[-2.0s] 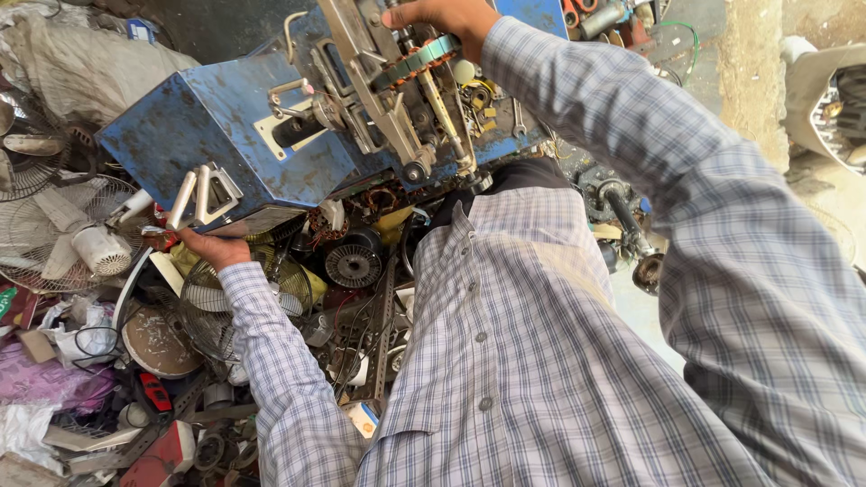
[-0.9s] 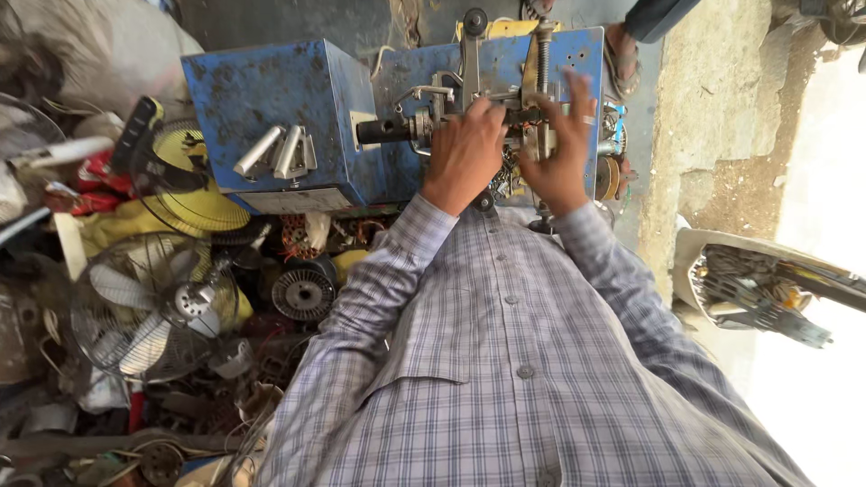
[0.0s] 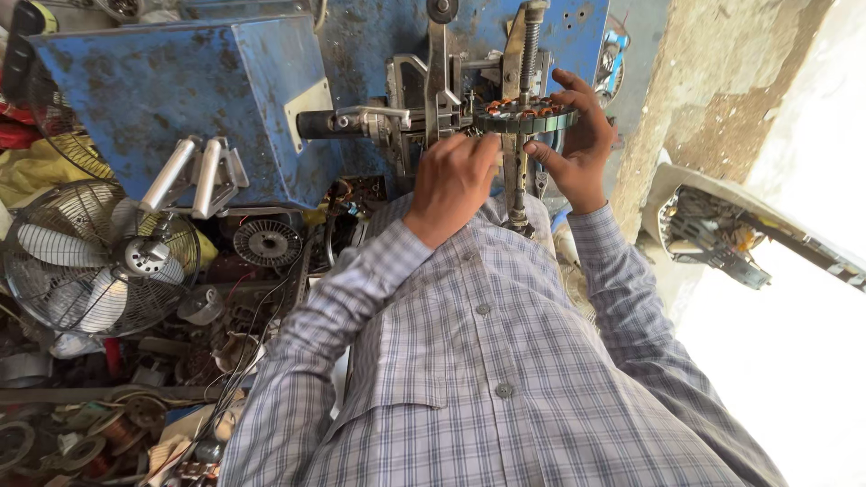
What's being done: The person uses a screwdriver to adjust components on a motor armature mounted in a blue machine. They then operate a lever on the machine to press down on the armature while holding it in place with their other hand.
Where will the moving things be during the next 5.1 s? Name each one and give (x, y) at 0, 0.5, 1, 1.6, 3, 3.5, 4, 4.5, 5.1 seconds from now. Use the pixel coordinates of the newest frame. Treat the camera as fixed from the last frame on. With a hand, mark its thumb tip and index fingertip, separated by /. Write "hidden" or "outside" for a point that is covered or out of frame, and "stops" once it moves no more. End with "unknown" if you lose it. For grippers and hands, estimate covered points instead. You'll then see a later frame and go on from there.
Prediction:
green motor armature with copper windings: (524, 116) (515, 112) (510, 112) (506, 116) (500, 117) (497, 114) (500, 116) stops
right hand: (524, 148)/(553, 96) (512, 142)/(540, 109) (536, 114)/(522, 100) (518, 116)/(511, 114) (509, 109)/(499, 105) (509, 130)/(497, 119) (512, 112)/(506, 110) (511, 121)/(500, 114) (529, 92)/(524, 90)

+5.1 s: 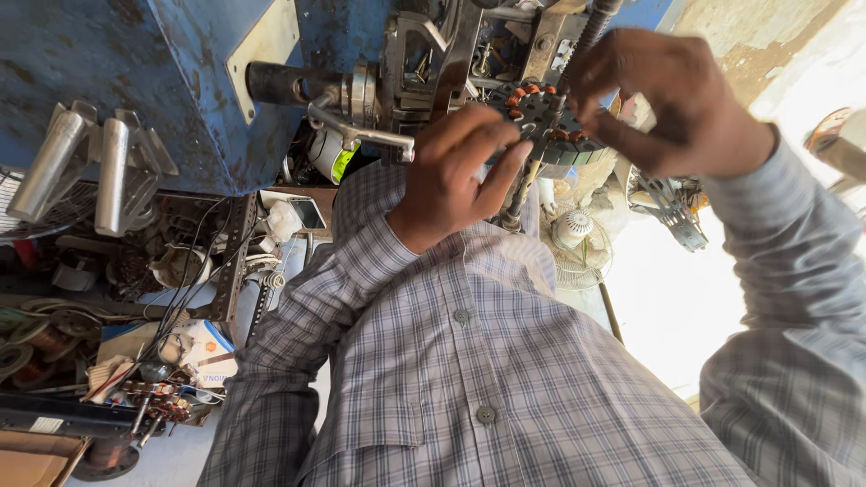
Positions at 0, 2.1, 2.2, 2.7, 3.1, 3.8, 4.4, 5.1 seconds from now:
green motor armature with copper windings: (548, 124) hidden hidden (621, 101) (593, 118) (600, 75) stops
blue-handled screwdriver: hidden hidden hidden (654, 208) (739, 127) (715, 68) (709, 74) (673, 127)
right hand: (591, 109)/(586, 108) (433, 110)/(436, 90) (438, 106)/(442, 86) (656, 219)/(655, 212) (763, 133)/(754, 130) (756, 56)/(741, 51) (740, 52)/(742, 52) (706, 120)/(710, 121)

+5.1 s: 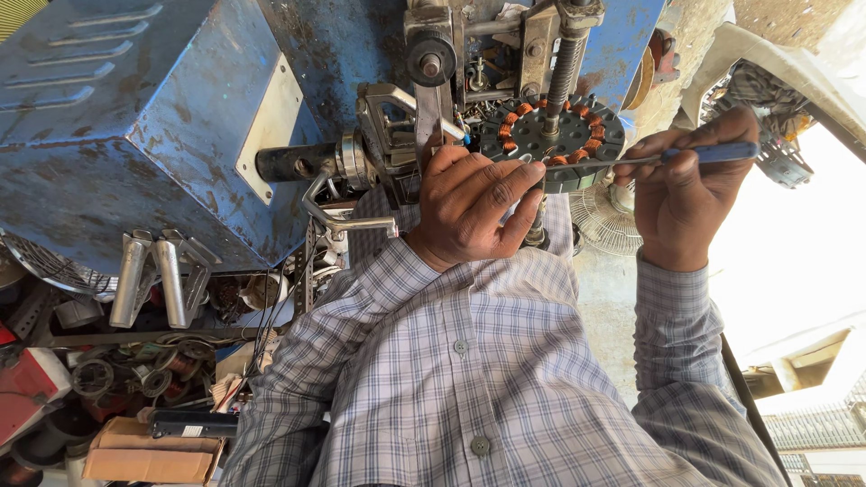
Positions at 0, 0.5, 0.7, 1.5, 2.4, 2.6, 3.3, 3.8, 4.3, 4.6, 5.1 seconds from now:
green motor armature with copper windings: (552, 141) (551, 142) (551, 143) (556, 143) (553, 146) (555, 149) (591, 160) (593, 172) (585, 181) stops
blue-handled screwdriver: (658, 158) (648, 168) (649, 169) (647, 164) (652, 154) (654, 162) (670, 164) (662, 61) (608, 69) hidden hidden
left hand: (539, 192)/(539, 163) (538, 193)/(540, 164) (538, 193)/(540, 166) (543, 196)/(550, 186) (539, 194)/(537, 179) (539, 194)/(539, 171) (584, 147)/(626, 100) (572, 141)/(598, 119) (574, 155)/(597, 126) (570, 225)/(572, 211) (562, 223)/(540, 229)
right hand: (687, 154)/(699, 147) (685, 161)/(691, 156) (684, 161)/(692, 155) (693, 155)/(697, 143) (686, 150)/(712, 136) (692, 152)/(712, 146) (661, 148)/(678, 147) (639, 71)/(671, 42) (626, 75)/(637, 61) (621, 153)/(605, 151) (613, 176)/(575, 186)

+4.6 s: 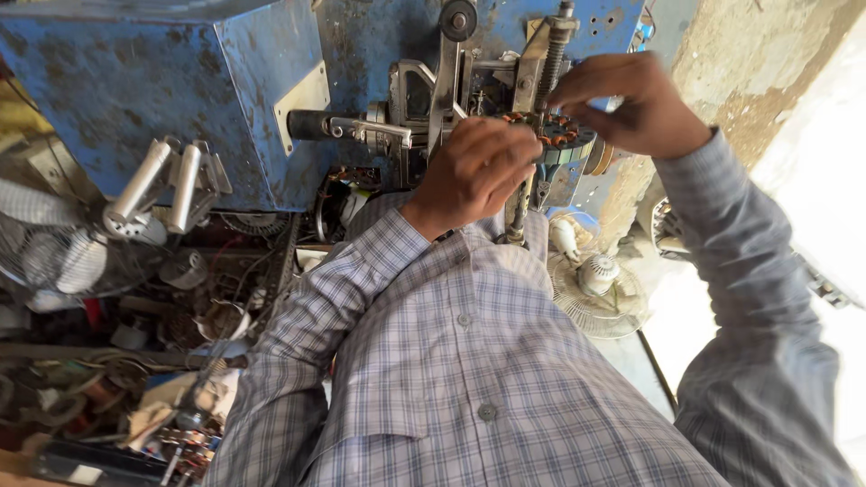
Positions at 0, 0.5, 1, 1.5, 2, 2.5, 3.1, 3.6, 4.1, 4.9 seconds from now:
green motor armature with copper windings: (547, 137) (544, 138) (545, 131) (534, 130) (525, 134) stops
left hand: (534, 166)/(536, 147) (528, 175)/(509, 176) (527, 162)/(510, 171) (519, 163)/(503, 170) (509, 159)/(497, 173) (511, 157)/(499, 172) (513, 157)/(501, 171) (512, 156)/(499, 172) (513, 158)/(500, 171) (514, 167)/(504, 177)
right hand: (575, 113)/(562, 106) (568, 130)/(538, 135) (553, 143)/(560, 128) (561, 126)/(537, 120) (547, 142)/(541, 133) (558, 133)/(534, 129) (540, 116)/(530, 110) (551, 142)/(549, 130) (553, 139)/(541, 128) (558, 141)/(558, 138)

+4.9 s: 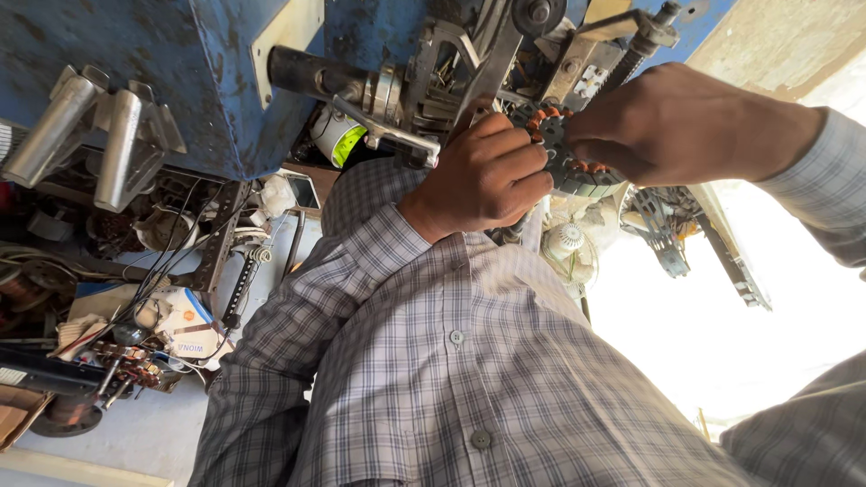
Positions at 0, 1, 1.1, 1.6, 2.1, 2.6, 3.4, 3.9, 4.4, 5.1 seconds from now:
right hand: (597, 158)/(597, 153) (589, 145)/(594, 142) (588, 162)/(586, 148) (582, 162)/(582, 145) (579, 170)/(575, 162) (570, 169)/(576, 162) (594, 159)/(571, 151) (593, 190)/(576, 148) (573, 204)/(571, 165) (591, 201)/(577, 163)

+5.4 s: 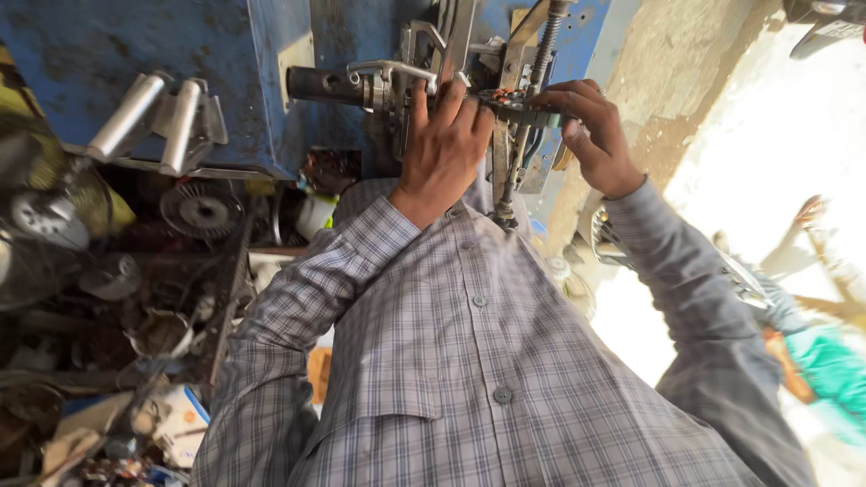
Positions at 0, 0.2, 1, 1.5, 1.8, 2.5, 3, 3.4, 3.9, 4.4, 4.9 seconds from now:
green motor armature with copper windings: (517, 108) (522, 99) (525, 80) (516, 68) (521, 61) (543, 71) (549, 68) (541, 79) (525, 76) (561, 79) (553, 78)
left hand: (479, 131)/(479, 121) (483, 131)/(489, 125) (517, 114)/(506, 115) (514, 105)/(503, 102) (501, 124)/(505, 119) (522, 109)/(517, 108) (563, 27)/(558, 19) outside (505, 167)/(517, 140) (538, 104)/(528, 105) outside
right hand: (567, 128)/(539, 101) (565, 116)/(562, 70) (549, 103)/(547, 64) (557, 77)/(532, 63) (563, 73)/(534, 64) (518, 116)/(530, 108) (548, 86)/(544, 90) (580, 66)/(552, 62) (550, 44)/(541, 51) (533, 119)/(550, 113) (593, 81)/(589, 66)

